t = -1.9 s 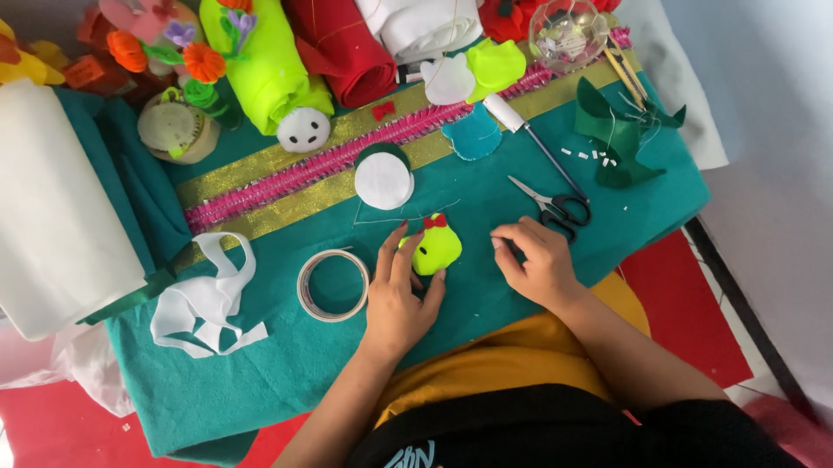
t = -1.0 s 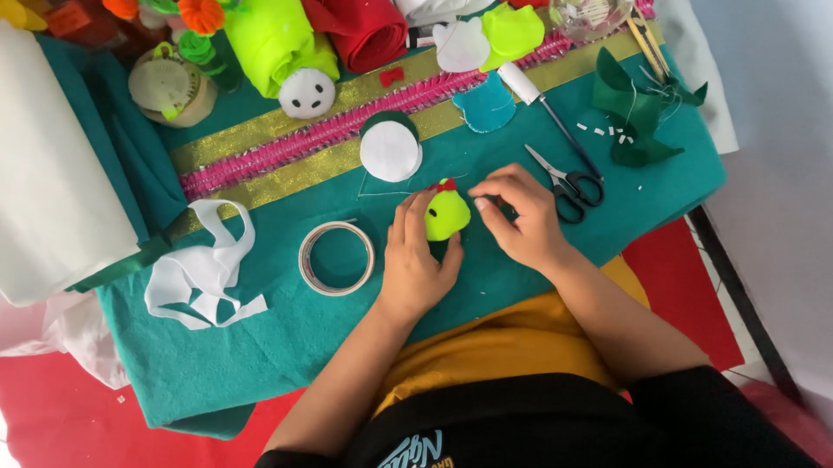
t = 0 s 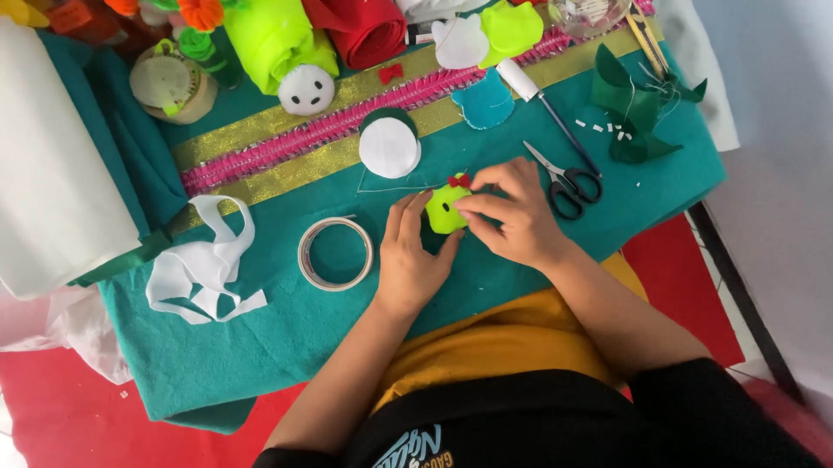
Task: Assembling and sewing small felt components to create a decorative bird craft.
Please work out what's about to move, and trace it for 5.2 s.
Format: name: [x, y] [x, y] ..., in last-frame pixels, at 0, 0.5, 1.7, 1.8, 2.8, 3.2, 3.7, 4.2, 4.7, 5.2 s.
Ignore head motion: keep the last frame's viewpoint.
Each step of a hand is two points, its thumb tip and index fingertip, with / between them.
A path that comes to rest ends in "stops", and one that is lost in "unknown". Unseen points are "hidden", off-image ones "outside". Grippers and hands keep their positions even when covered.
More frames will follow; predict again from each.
roll of white tape: [336, 252] [336, 252] [336, 252] [336, 252] [336, 252] [336, 252] [336, 252] [336, 252] [336, 252] [427, 293]
left hand: [460, 230]/[428, 192] [459, 224]/[425, 199] [456, 224]/[427, 197] [456, 224]/[426, 198] [456, 223]/[428, 199] [448, 221]/[430, 199] [448, 222]/[428, 198] [450, 222]/[428, 197] [423, 252]/[390, 219] [466, 318]/[405, 254]
right hand: [462, 202]/[456, 208] [442, 204]/[451, 205] [443, 209]/[447, 204] [442, 210]/[445, 204] [458, 193]/[453, 194] [449, 205]/[451, 202] [442, 201]/[451, 207] [485, 182]/[471, 182] [589, 157]/[582, 159] [490, 280]/[489, 245]

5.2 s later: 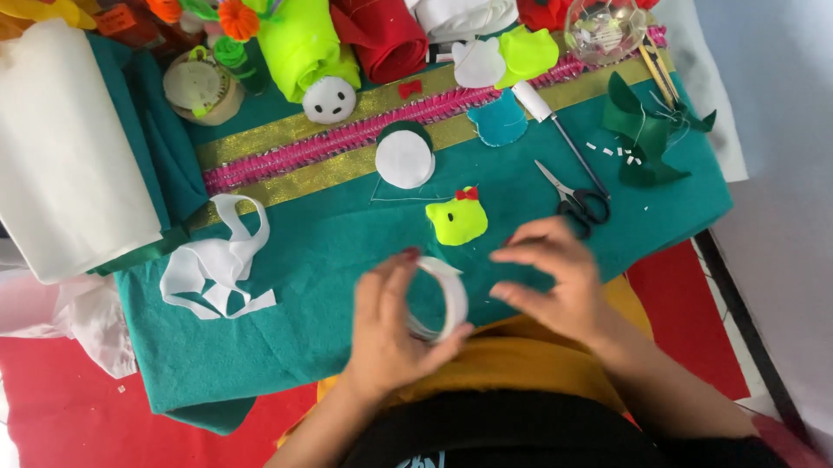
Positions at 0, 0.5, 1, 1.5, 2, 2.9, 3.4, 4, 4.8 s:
roll of white tape: [432, 300] [458, 315] [444, 298] [444, 292] [446, 293] [447, 295] [444, 295] [353, 269] [353, 269]
black-handled scissors: [573, 199] [573, 199] [568, 200] [532, 269] [509, 283] [513, 283] [510, 278] [508, 259] [495, 274]
small snippet of white tape: hidden hidden hidden hidden hidden [473, 252] [473, 251] [463, 261] [458, 266]
left hand: [469, 327]/[413, 260] [488, 355]/[458, 278] [476, 335]/[431, 251] [467, 318]/[440, 249] [472, 316]/[447, 257] [474, 316]/[449, 257] [474, 313]/[444, 257] [450, 271]/[444, 257] [428, 264]/[430, 259]
right hand: [494, 292]/[495, 258] [490, 280]/[490, 254] [572, 224]/[592, 208] [527, 309]/[532, 254] [504, 324]/[507, 282] [504, 316]/[514, 291] [506, 306]/[514, 284] [525, 267]/[513, 242] [507, 302]/[502, 259]

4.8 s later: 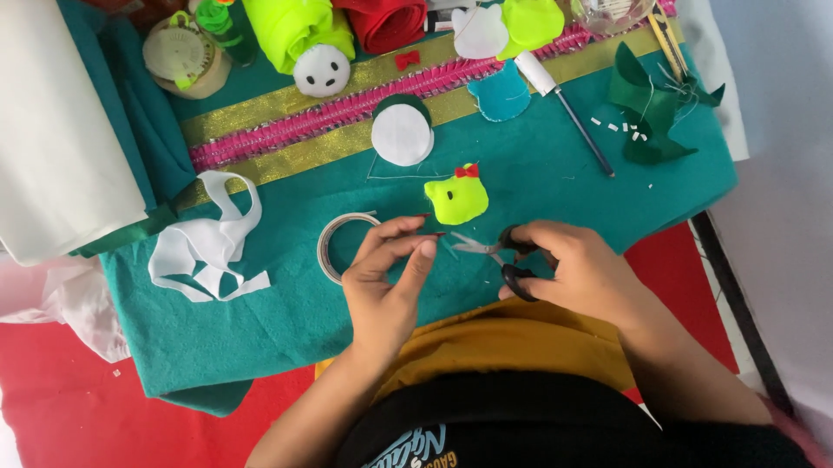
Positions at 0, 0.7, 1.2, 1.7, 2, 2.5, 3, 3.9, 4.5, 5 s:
black-handled scissors: [500, 255] [498, 264] [500, 259] [504, 275] [497, 282] [492, 280] [510, 236] [571, 180] stops
small snippet of white tape: [463, 247] [459, 252] [464, 256] [454, 233] [464, 233] [468, 230] hidden hidden [504, 242] hidden
left hand: [432, 245]/[434, 239] [448, 251]/[449, 244] [448, 249]/[456, 256] [439, 232]/[402, 185] [447, 236]/[403, 188] [455, 233]/[414, 186] [456, 231]/[414, 187] [491, 246]/[456, 196] [474, 236]/[475, 204] [452, 199]/[443, 191]
right hand: [512, 284]/[507, 240] [492, 295]/[500, 259] [514, 284]/[511, 236] [492, 325]/[502, 288] [480, 324]/[488, 296] [478, 314]/[482, 293] [501, 258]/[507, 235] [506, 251]/[503, 239] [513, 236]/[512, 233] [468, 183]/[473, 186]

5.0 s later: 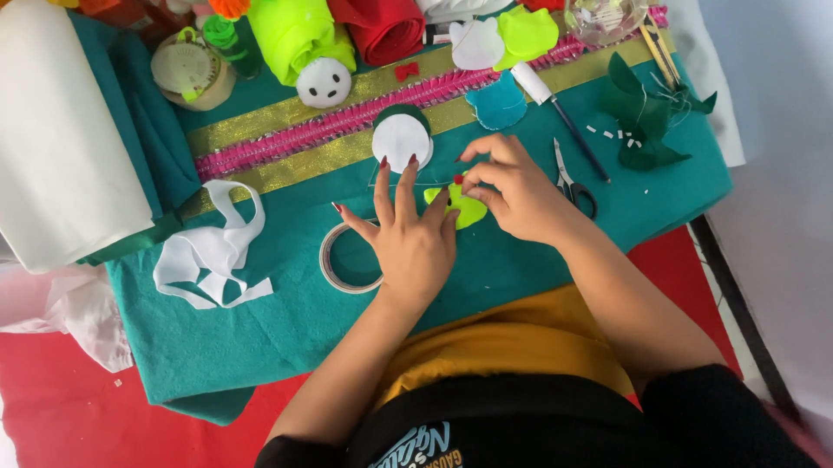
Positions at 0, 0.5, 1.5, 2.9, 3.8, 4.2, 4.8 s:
small snippet of white tape: hidden hidden [489, 211] [522, 244] [515, 258] [511, 265] hidden
left hand: [451, 205]/[442, 197] [444, 218]/[440, 234] [453, 271]/[464, 196] [483, 353]/[508, 250] [472, 359]/[505, 244] [466, 380]/[510, 249] [482, 396]/[516, 263]
right hand: [466, 189]/[471, 192] [452, 192]/[470, 193] [498, 201]/[489, 203] [556, 244]/[540, 225] [534, 269]/[545, 251] [514, 277]/[521, 252] [533, 277]/[531, 260]

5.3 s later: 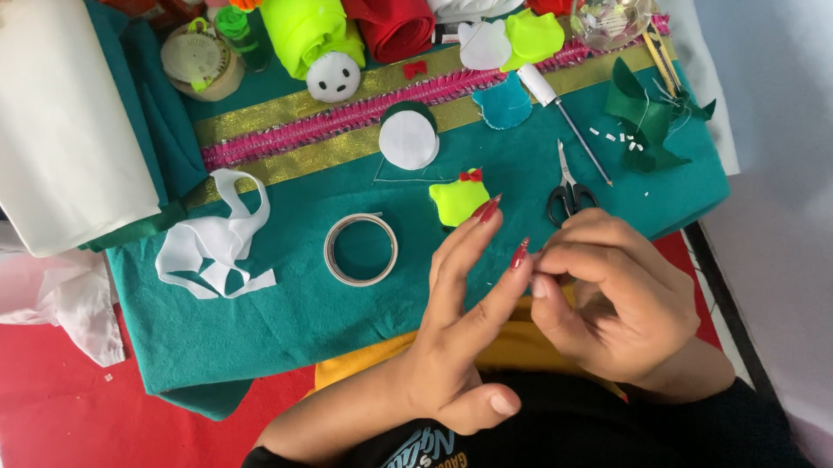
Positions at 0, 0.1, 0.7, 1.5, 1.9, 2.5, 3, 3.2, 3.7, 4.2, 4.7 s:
small snippet of white tape: hidden hidden hidden hidden hidden hidden [549, 265] [547, 263] [539, 262] [528, 257] [514, 255]
left hand: [505, 402]/[531, 264] [509, 408]/[531, 264] [527, 400]/[535, 264] [506, 405]/[544, 265] [505, 404]/[547, 267] [501, 401]/[545, 265] [499, 400]/[545, 259] [489, 393]/[539, 255] [480, 369]/[528, 250] [460, 329]/[529, 243] [424, 260]/[516, 247]
right hand: [538, 280]/[541, 259] [538, 282]/[541, 259] [538, 275]/[540, 255] [557, 275]/[552, 262] [552, 272]/[550, 260] [564, 270]/[556, 267] [555, 269]/[553, 261] [556, 265]/[552, 256] [549, 263]/[541, 264] [531, 242]/[527, 277] [516, 248]/[522, 256]

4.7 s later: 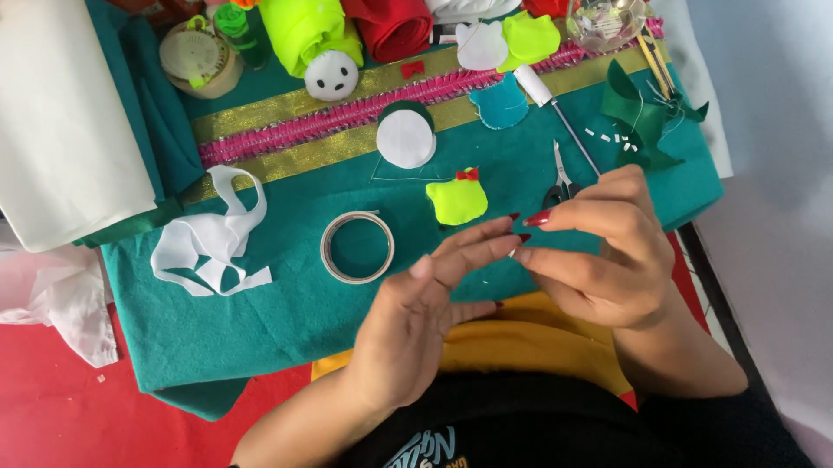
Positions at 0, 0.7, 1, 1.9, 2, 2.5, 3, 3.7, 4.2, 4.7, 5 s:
left hand: [423, 256]/[515, 245] [424, 263]/[519, 247] [422, 266]/[518, 249] [418, 276]/[519, 252] [422, 277]/[520, 252] [415, 273]/[510, 246] [435, 258]/[434, 204] [442, 212]/[427, 195] [444, 210]/[433, 195] [449, 216]/[436, 185] [452, 211]/[437, 189]
right hand: [515, 246]/[520, 253] [533, 258]/[527, 264] [525, 259]/[528, 262] [532, 253]/[530, 263] [529, 253]/[530, 263] [520, 253]/[525, 260] [487, 213]/[494, 209] [449, 200]/[455, 202] stops

